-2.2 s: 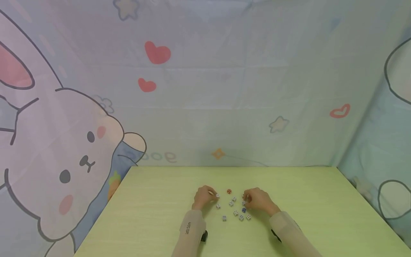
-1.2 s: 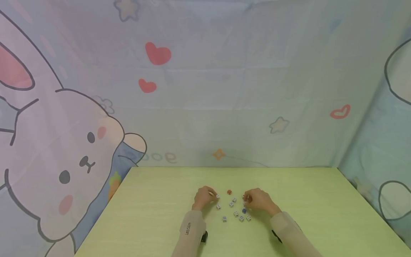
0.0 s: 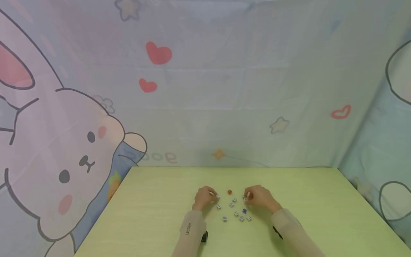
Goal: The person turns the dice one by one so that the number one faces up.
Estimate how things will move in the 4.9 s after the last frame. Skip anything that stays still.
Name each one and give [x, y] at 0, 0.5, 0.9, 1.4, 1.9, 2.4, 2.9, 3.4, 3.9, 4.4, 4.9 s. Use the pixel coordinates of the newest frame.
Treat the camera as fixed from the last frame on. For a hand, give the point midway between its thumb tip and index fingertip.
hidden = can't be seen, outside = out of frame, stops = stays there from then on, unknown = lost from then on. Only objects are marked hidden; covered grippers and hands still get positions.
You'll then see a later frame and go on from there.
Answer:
right hand: [242, 195] [235, 190] [235, 192] [235, 190] [233, 193] [232, 196] [234, 197] [236, 197] stops

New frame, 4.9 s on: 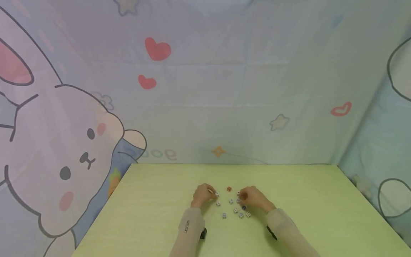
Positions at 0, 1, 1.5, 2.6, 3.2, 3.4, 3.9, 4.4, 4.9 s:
white die: [238, 201] [240, 200] [240, 200] [239, 200] [239, 200] [240, 199] [240, 199] [238, 196] [233, 191]
right hand: [236, 196] [235, 195] [236, 196] [236, 195] [237, 197] [237, 196] [236, 196] [234, 192] [230, 188]

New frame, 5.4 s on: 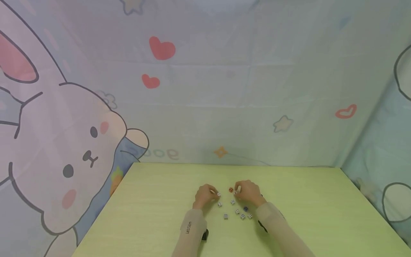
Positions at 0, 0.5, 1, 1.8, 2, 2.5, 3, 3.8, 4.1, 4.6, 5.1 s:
right hand: [232, 189] [231, 196] stops

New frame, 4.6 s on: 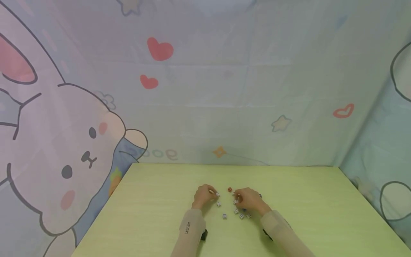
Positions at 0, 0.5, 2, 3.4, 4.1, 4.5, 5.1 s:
white die: [235, 202] [235, 202] [235, 202] [230, 193] stops
right hand: [232, 197] [232, 198] [232, 197] [227, 189] [231, 189] [231, 187] [227, 185]

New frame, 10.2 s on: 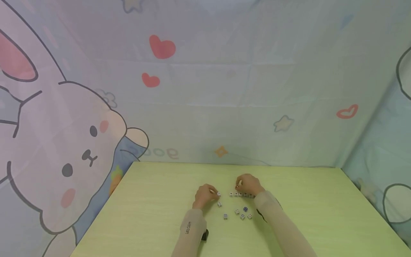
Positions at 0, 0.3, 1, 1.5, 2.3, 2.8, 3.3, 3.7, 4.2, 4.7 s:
red die: [237, 187] [237, 187] [263, 187] [262, 202] [262, 204] [262, 204] [262, 203] hidden hidden hidden
right hand: [232, 184] [233, 185] [257, 186] [258, 199] [256, 199] [256, 199] [252, 200] [242, 203] stops

